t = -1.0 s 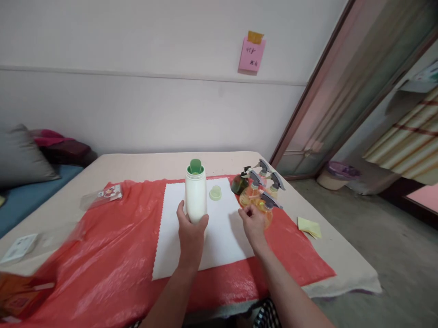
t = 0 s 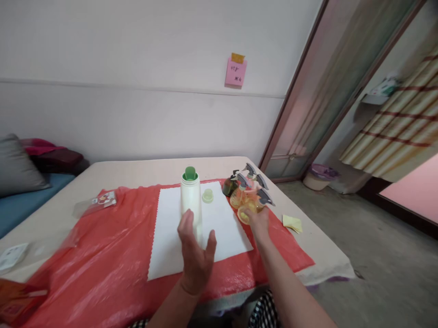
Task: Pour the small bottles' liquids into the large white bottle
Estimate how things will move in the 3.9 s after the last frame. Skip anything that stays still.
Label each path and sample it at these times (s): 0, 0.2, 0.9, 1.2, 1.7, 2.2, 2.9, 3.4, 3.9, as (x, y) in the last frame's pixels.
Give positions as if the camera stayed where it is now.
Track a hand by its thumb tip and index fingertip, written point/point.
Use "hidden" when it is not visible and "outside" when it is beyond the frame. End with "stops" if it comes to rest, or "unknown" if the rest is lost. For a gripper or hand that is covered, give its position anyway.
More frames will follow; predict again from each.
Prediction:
smooth yellow spray bottle: (239, 214) (234, 213) (242, 238) (242, 243) (236, 238) (227, 237) (202, 228) (162, 186) (166, 175)
grey spray head with peach trigger: (261, 195) (265, 193) (262, 200) (265, 200) (267, 200) (281, 202) (292, 204) (260, 203) (265, 204)
left hand: (210, 231)/(193, 212) (229, 240)/(217, 215) (241, 242)/(235, 230) (225, 227)/(249, 242) (235, 239)/(231, 231) (219, 232)/(224, 233) (199, 232)/(198, 222) (171, 186)/(151, 180) (176, 177)/(156, 162)

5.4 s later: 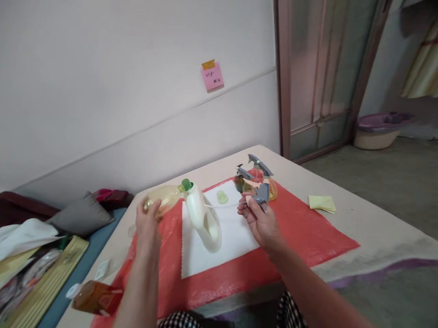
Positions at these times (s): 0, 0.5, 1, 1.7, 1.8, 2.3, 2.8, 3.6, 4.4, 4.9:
smooth yellow spray bottle: (162, 199) (181, 230) (186, 232) (205, 234) (204, 235) (218, 237) (219, 236) (230, 232) (226, 233) (221, 234)
grey spray head with peach trigger: (261, 193) (254, 194) (251, 194) (236, 207) (235, 207) (232, 200) (232, 199) (245, 196) (234, 197) (243, 196)
left hand: (159, 198)/(149, 193) (171, 232)/(172, 222) (172, 235)/(176, 222) (194, 237)/(194, 225) (197, 239)/(193, 225) (227, 249)/(208, 245) (222, 242)/(206, 235) (223, 249)/(213, 225) (235, 250)/(216, 232) (227, 249)/(211, 228)
right hand: (250, 198)/(246, 195) (244, 200)/(240, 199) (243, 199)/(238, 200) (225, 218)/(218, 212) (224, 219)/(218, 213) (231, 206)/(225, 210) (231, 207)/(225, 210) (243, 202)/(240, 210) (240, 201)/(232, 206) (236, 206)/(240, 201)

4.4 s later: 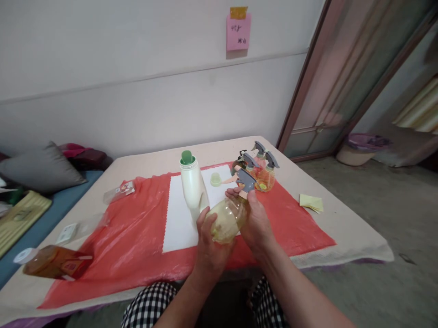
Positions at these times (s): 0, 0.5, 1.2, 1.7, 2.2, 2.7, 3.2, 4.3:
smooth yellow spray bottle: (227, 218) (221, 218) (214, 218) (215, 219) (214, 218) (218, 221) (230, 219) (226, 219)
grey spray head with peach trigger: (244, 180) (257, 182) (245, 186) (244, 185) (242, 186) (239, 189) (251, 186) (243, 181)
left hand: (231, 235)/(215, 215) (225, 234)/(207, 209) (216, 235)/(201, 208) (216, 236)/(203, 208) (218, 232)/(203, 208) (221, 239)/(229, 231) (234, 242)/(208, 205) (234, 239)/(214, 211)
right hand: (253, 187)/(238, 190) (247, 191)/(248, 186) (240, 196)/(239, 191) (242, 196)/(239, 192) (238, 197)/(237, 192) (236, 195)/(232, 197) (246, 188)/(244, 193) (245, 191)/(237, 191)

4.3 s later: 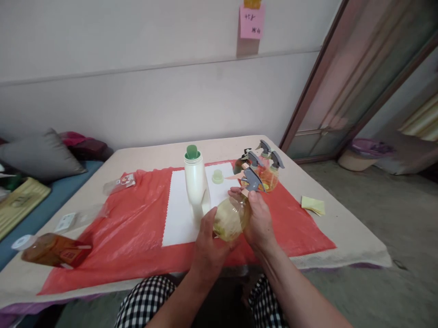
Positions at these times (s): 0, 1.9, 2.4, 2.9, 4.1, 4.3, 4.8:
smooth yellow spray bottle: (231, 217) (168, 177) stops
grey spray head with peach trigger: (250, 179) (156, 162) stops
ribbed yellow spray bottle: hidden (251, 174) (251, 174) (245, 179) (235, 217) (233, 219) (172, 192)
grey spray head with green trigger: (253, 159) (253, 159) (253, 159) (250, 158) (268, 172) (277, 168) (297, 174)
left hand: (238, 237)/(217, 208) (176, 176)/(167, 174) unknown
right hand: (252, 189)/(242, 189) (237, 195)/(229, 190) (249, 185)/(248, 185) (249, 158)/(250, 160) (260, 182)/(249, 187) (271, 179)/(256, 182) (285, 177)/(272, 181)

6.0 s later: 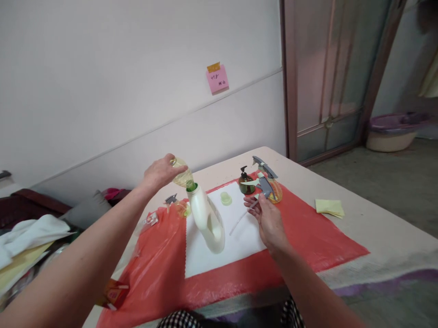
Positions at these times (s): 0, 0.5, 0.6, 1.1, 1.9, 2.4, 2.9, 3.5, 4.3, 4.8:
ribbed yellow spray bottle: (181, 173) (165, 199) (172, 216) (197, 231) (215, 233) (227, 233) (225, 234) (232, 231) (176, 219) (171, 223)
grey spray head with green trigger: (264, 187) (264, 189) (267, 190) (263, 189) (241, 201) (243, 202) (245, 197) (251, 192) (154, 208) (152, 221)
left hand: (186, 166)/(175, 161) (160, 200)/(151, 198) (162, 220)/(161, 215) (183, 234)/(182, 227) (202, 239)/(196, 229) (230, 257)/(212, 233) (223, 251)/(210, 232) (224, 251)/(208, 226) (178, 219)/(169, 220) unknown
right hand: (259, 192)/(252, 198) (254, 194)/(251, 197) (256, 193)/(253, 196) (259, 193)/(254, 195) (229, 211)/(226, 210) (235, 206)/(231, 211) (235, 206)/(230, 209) (238, 203)/(232, 205) (234, 206)/(234, 204) (248, 200)/(249, 200)

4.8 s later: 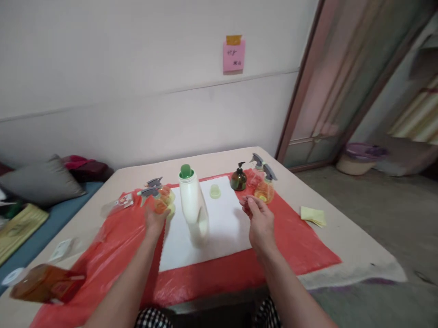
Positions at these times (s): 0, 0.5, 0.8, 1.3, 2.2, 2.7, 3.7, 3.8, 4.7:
grey spray head with green trigger: (128, 202) (122, 218) stops
ribbed yellow spray bottle: (264, 191) (258, 194) (254, 196) (211, 232) (190, 223) (160, 184) (178, 151) (175, 151) (195, 222)
grey spray head with green trigger: (269, 172) (271, 172) (272, 172) (236, 189) (291, 189) (269, 188) (268, 187) (268, 187) (274, 185)

